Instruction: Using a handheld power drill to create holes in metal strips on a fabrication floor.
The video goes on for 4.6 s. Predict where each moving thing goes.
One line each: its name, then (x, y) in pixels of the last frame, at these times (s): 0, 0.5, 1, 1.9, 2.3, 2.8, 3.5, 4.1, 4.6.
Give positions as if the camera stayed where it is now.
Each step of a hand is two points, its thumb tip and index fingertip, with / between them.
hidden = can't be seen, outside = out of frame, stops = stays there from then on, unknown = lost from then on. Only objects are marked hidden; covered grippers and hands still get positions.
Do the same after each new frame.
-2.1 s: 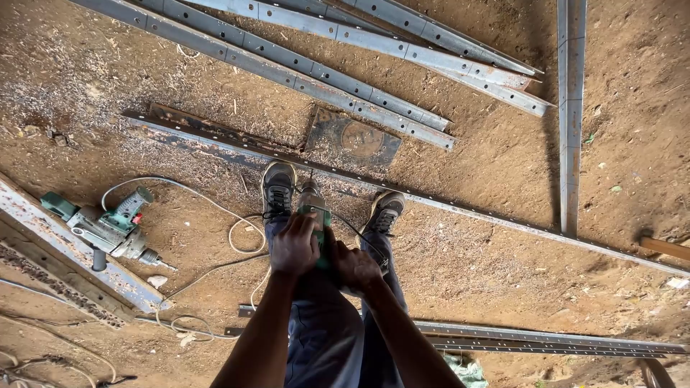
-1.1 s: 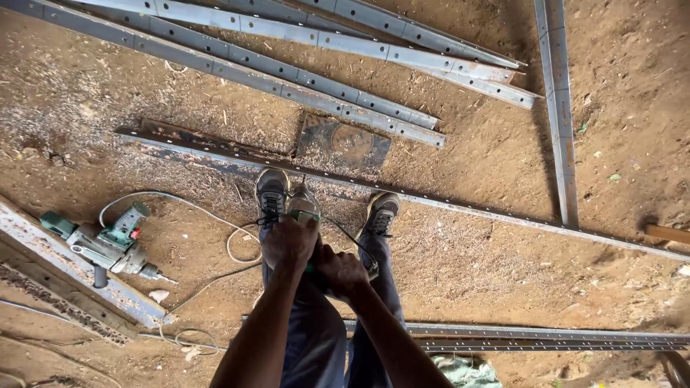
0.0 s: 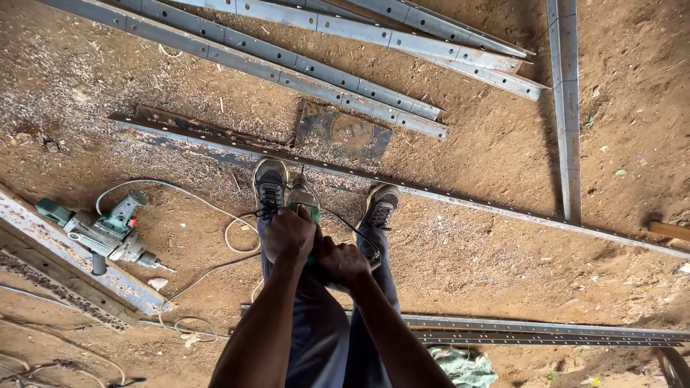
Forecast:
green handheld power drill: (304, 213) (304, 214) (299, 214) (300, 309) (305, 281) (268, 233) (262, 225) (243, 212) (243, 208)
left hand: (300, 206)/(287, 224) (301, 206)/(286, 224) (299, 208)/(279, 221) (296, 259)/(302, 269) (295, 241)/(298, 249) (266, 201)/(266, 209) (260, 187)/(264, 197) (220, 211)/(232, 211) (205, 219)/(225, 209)
right hand: (317, 263)/(317, 247) (319, 262)/(320, 252) (317, 252)/(319, 246) (334, 363)/(318, 306) (322, 320)/(318, 272) (291, 270)/(285, 227) (283, 261)/(276, 218) (266, 260)/(272, 224) (266, 257)/(268, 213)

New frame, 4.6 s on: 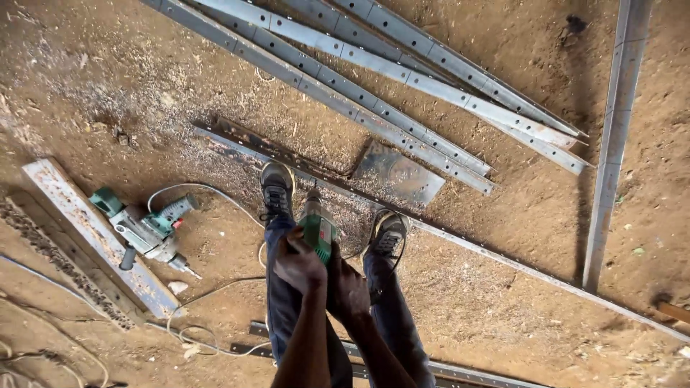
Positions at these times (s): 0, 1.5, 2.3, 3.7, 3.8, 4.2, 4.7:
left hand: (288, 237)/(302, 230) (276, 226)/(294, 223) (286, 225)/(299, 223) stops
right hand: (325, 280)/(336, 239) (305, 266)/(315, 264) (312, 272)/(329, 238) (318, 276)/(326, 273) (307, 267)/(319, 262) (307, 262)/(319, 260) (327, 249)/(328, 265)

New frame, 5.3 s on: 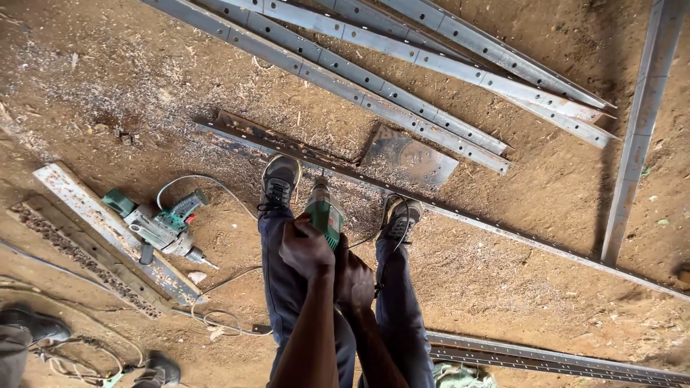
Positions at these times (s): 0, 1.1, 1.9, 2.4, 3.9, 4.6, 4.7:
green handheld power drill: (322, 217) (323, 217) (323, 218) (322, 220) (327, 248) (318, 237) (320, 237)
left hand: (295, 224)/(309, 221) (294, 224)/(308, 220) (291, 226)/(304, 219) (291, 229)/(306, 222) (322, 214)/(331, 216) (313, 203)/(322, 207) (313, 204)/(322, 208)
right hand: (326, 259)/(335, 265) (322, 262)/(335, 264) (323, 262)/(337, 259) (332, 264)/(340, 257) (329, 287)/(342, 252) (319, 275)/(337, 235) (321, 280)/(340, 236)

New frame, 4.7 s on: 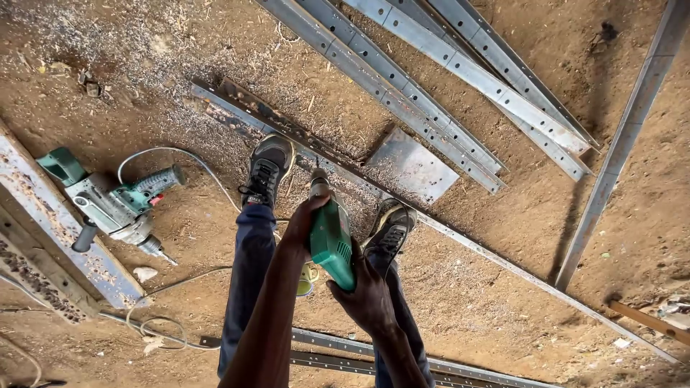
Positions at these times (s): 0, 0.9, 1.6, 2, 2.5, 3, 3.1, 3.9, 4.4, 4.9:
green handheld power drill: (330, 234) (333, 225) (331, 228) (333, 217) (330, 211) (326, 205) (326, 205) (334, 198) (325, 195) (320, 192)
left hand: (327, 196)/(332, 203) (332, 218)/(323, 212) (302, 232)/(315, 223) (300, 222)/(312, 213) (295, 214)/(310, 210) (287, 204)/(303, 200) (285, 204)/(300, 198) (295, 192)/(309, 192) (284, 189)/(298, 187) (294, 192)/(304, 186)
right hand: (328, 283)/(355, 234) (326, 274)/(354, 233) (330, 274)/(349, 236) (332, 270)/(347, 226) (342, 279)/(348, 223) (338, 271)/(336, 228) (334, 270)/(337, 231) (339, 265)/(340, 237) (331, 255)/(332, 243) (324, 253)/(333, 235)

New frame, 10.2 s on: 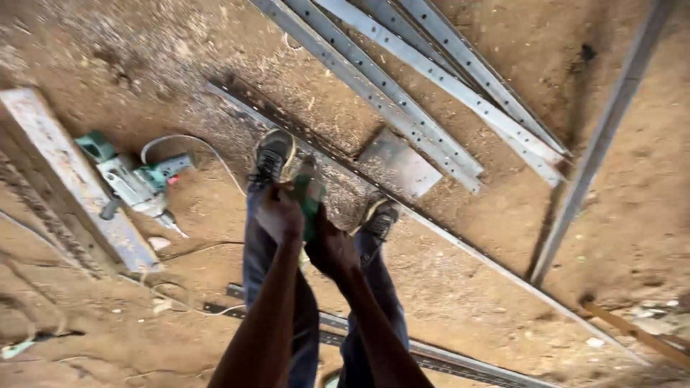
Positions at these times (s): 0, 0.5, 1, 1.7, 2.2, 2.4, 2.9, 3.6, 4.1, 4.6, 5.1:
green handheld power drill: (308, 196) (322, 281) (306, 264) (268, 216) (275, 187) (271, 187) (276, 187) (255, 168) (247, 163) (262, 165) (252, 158)
left hand: (279, 191)/(289, 190) (309, 232)/(328, 242) (291, 218)/(307, 225) (255, 172)/(266, 184) (265, 150)/(277, 159) (261, 147)/(273, 157) (253, 161)/(260, 162) (221, 188)/(233, 177) (215, 182)/(227, 172) (224, 181)/(236, 171) (220, 177)/(232, 167)
right hand: (312, 247)/(320, 202) (333, 334)/(344, 285) (301, 313)/(322, 266) (255, 258)/(291, 217) (276, 221)/(292, 190) (281, 226)/(291, 185) (287, 227)/(297, 187) (267, 224)/(277, 186) (241, 207)/(254, 170) (297, 169)/(304, 147) (254, 198)/(265, 177)

